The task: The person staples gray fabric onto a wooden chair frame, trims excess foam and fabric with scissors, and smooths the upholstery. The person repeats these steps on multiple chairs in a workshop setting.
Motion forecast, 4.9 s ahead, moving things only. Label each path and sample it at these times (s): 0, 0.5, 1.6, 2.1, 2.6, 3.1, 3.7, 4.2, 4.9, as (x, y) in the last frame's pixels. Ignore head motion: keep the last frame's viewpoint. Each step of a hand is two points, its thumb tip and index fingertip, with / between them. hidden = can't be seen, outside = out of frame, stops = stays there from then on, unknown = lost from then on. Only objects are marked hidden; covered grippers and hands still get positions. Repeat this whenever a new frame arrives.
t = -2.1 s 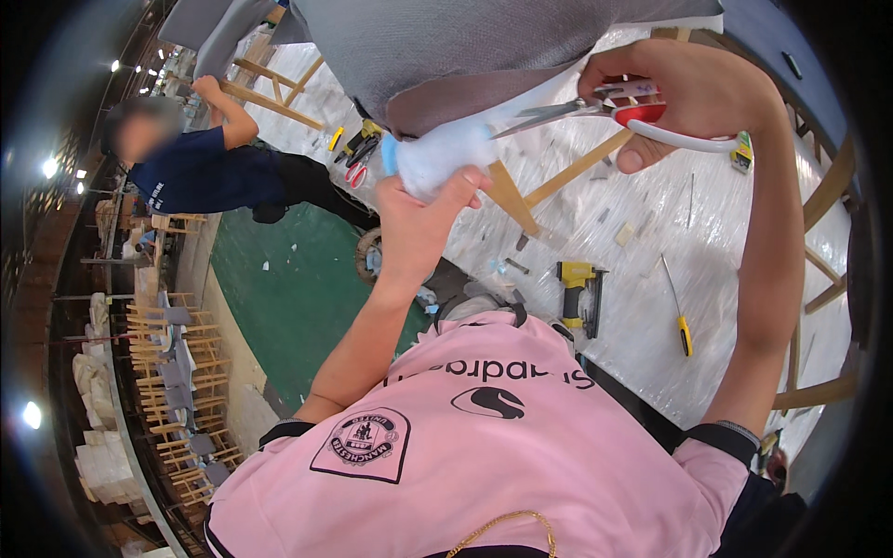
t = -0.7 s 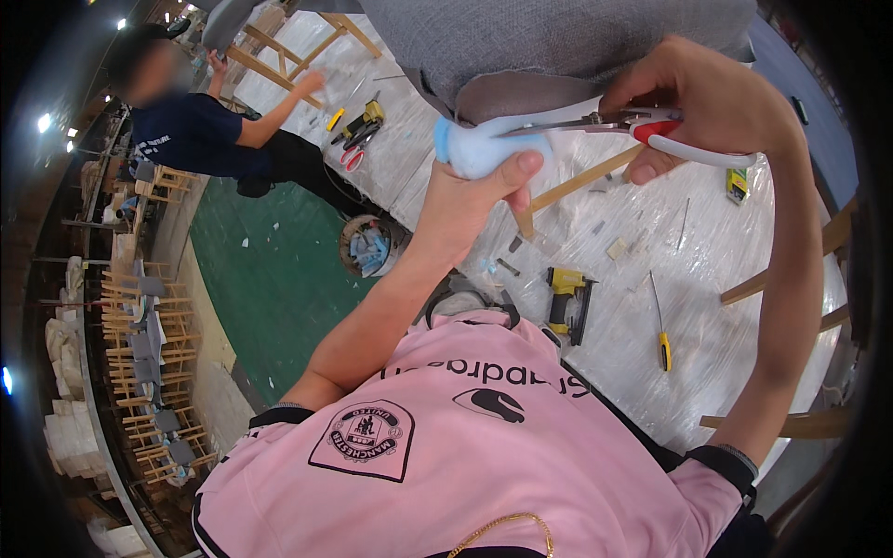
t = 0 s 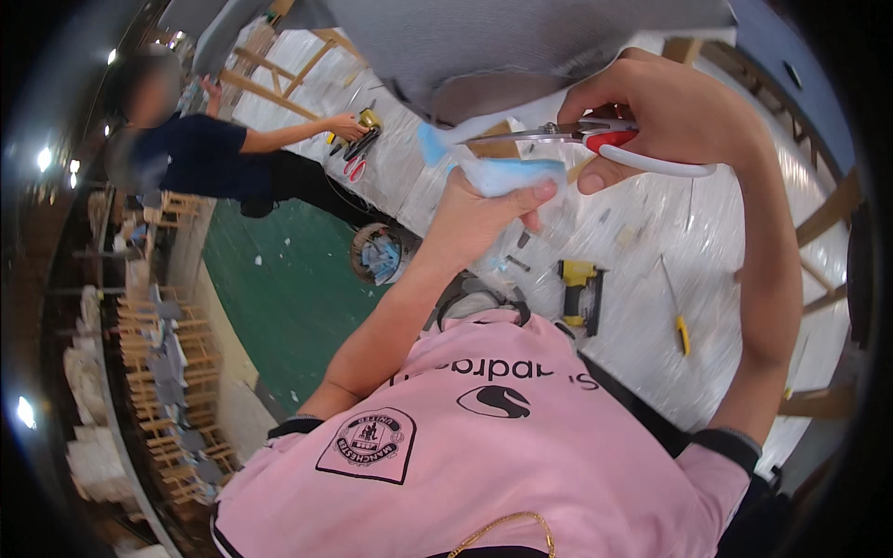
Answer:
red and white scissors: (600, 137) (541, 301) (568, 432) (482, 267) (386, 262) (381, 267) (384, 279) (394, 287) (499, 312)
blue and white foam scrap: (509, 174) (530, 287) hidden hidden hidden hidden hidden hidden hidden
left hand: (549, 184)/(544, 176) (534, 315)/(531, 312) (532, 323)/(550, 315) (487, 67)/outside (505, 86)/(551, 31) (513, 93)/(558, 33) (511, 86)/(559, 32) (515, 83)/(562, 37) (477, 135)/(523, 133)
right hand: (585, 191)/(571, 115) (537, 303)/(551, 280) (572, 431)/(572, 427) (468, 242)/(470, 217) (365, 199)/(364, 169) (375, 195)/(362, 173) (386, 184)/(355, 167) (421, 174)/(374, 146) (507, 306)/(496, 292)

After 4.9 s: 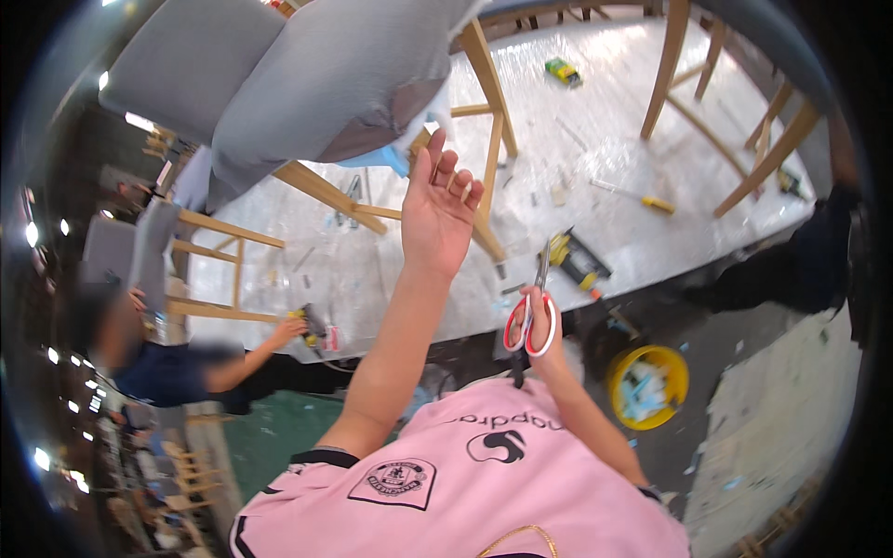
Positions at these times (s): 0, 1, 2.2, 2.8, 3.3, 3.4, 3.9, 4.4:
red and white scissors: (536, 307) (597, 308) (629, 238) (620, 231) (606, 222) (606, 222) (606, 222) (625, 232)
left hand: (417, 156)/(441, 137) (446, 123)/(452, 121) (400, 138)/(356, 103) (395, 3)/(370, 1) outside outside outside outside
right hand: (537, 288)/(520, 294) (592, 292)/(579, 293) (619, 247)/(625, 232) (391, 42)/(427, 44) (420, 13)/(420, 40) (424, 10)/(423, 35) (584, 214)/(585, 216) (618, 246)/(632, 247)

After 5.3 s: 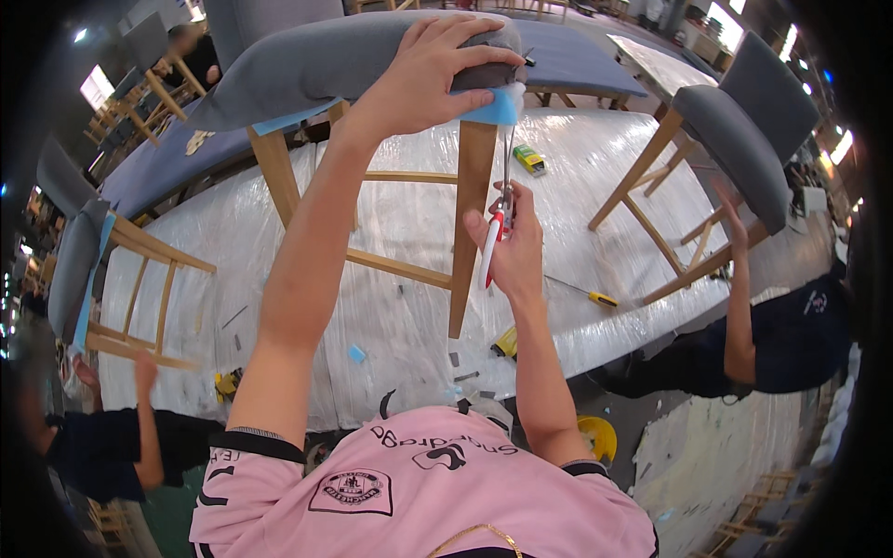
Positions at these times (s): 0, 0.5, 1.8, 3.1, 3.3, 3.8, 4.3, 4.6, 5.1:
red and white scissors: (500, 212) (487, 200) (589, 351) (597, 148) (578, 141) (562, 141) (560, 143) (590, 188) (439, 203)
left hand: (489, 93)/(517, 66) (496, 98)/(521, 73) (449, 143)/(461, 142) (464, 117)/(481, 129) (479, 130)/(489, 139) (500, 138)/(508, 144) (506, 139)/(514, 146) (480, 156)/(479, 145) (445, 100)/(418, 22)
right hand: (463, 217)/(501, 187) (474, 192)/(496, 184) (592, 329)/(590, 336) (594, 167)/(579, 141) (571, 165)/(568, 141) (558, 173)/(556, 136) (555, 175)/(554, 138) (583, 213)/(584, 175) (440, 194)/(455, 191)

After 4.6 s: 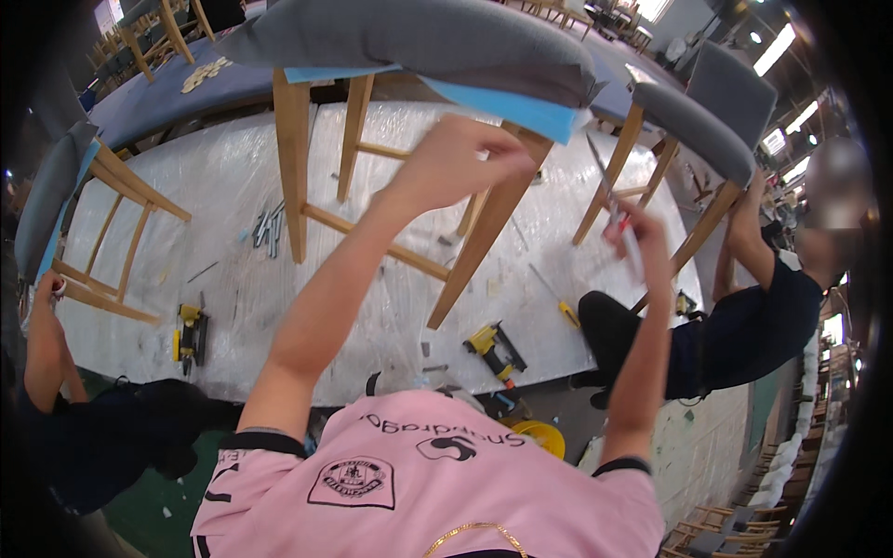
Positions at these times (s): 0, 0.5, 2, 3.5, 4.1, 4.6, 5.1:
red and white scissors: (617, 212) (497, 199) (627, 285) (633, 146) (627, 141) (617, 165) (577, 120)
left hand: (523, 158)/(520, 146) (504, 94)/(503, 10) (518, 72)/outside (508, 90)/(504, 1) (506, 91)/(508, 2) (513, 81)/outside (507, 72)/outside
right hand: (596, 230)/(601, 195) (472, 186)/(479, 184) (616, 286)/(614, 274) (614, 161)/(611, 142) (605, 158)/(606, 140) (593, 164)/(611, 133) (554, 111)/(578, 92)

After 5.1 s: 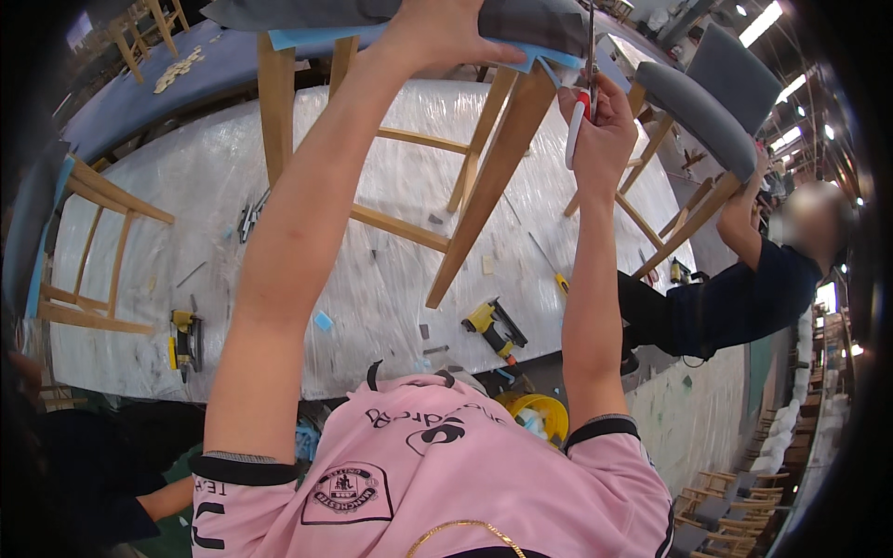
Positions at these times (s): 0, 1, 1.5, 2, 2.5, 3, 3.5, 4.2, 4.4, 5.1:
red and white scissors: (583, 100) (481, 316) hidden hidden hidden (468, 274) stops
gray upholstered wooden chair: (391, 17) (391, 17) (391, 17) (391, 17) (391, 17) (391, 17) (433, 96) (620, 148) (601, 121) (471, 22)
left hand: (512, 51)/outside (518, 160)/(503, 49) (488, 255)/(459, 163) (487, 275)/(466, 193) (496, 275)/(478, 196) (522, 268)/(510, 211) (549, 230)/(551, 196) (629, 351)/(641, 317) (596, 293)/(583, 246) outside
right hand: (560, 91)/(584, 72) (475, 306)/(482, 305) (496, 286)/(487, 277) (500, 276)/(481, 282) (513, 280)/(492, 288) (571, 219)/(550, 223) outside (611, 58)/(594, 45) (606, 63)/(595, 52) (513, 129)/(552, 45)

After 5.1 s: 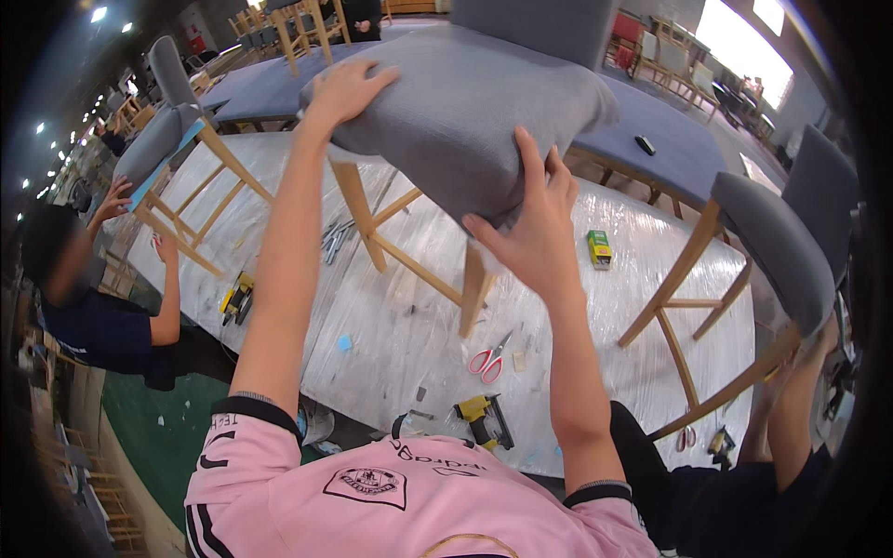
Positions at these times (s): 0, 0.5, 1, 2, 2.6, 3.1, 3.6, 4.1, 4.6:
left hand: (400, 79)/(376, 64) (493, 134)/(471, 86) (494, 161)/(479, 108) (397, 211)/(415, 231) (407, 231)/(422, 252) (363, 114)/(366, 98) (504, 168)/(515, 131) (467, 220)/(466, 212) (445, 204)/(447, 188)
right hand: (468, 224)/(520, 136) (436, 249)/(464, 180) (438, 227)/(444, 231) (446, 219)/(436, 257) (450, 237)/(447, 271) (457, 229)/(446, 262) (462, 234)/(444, 264) (469, 226)/(458, 261) (274, 93)/(290, 50)

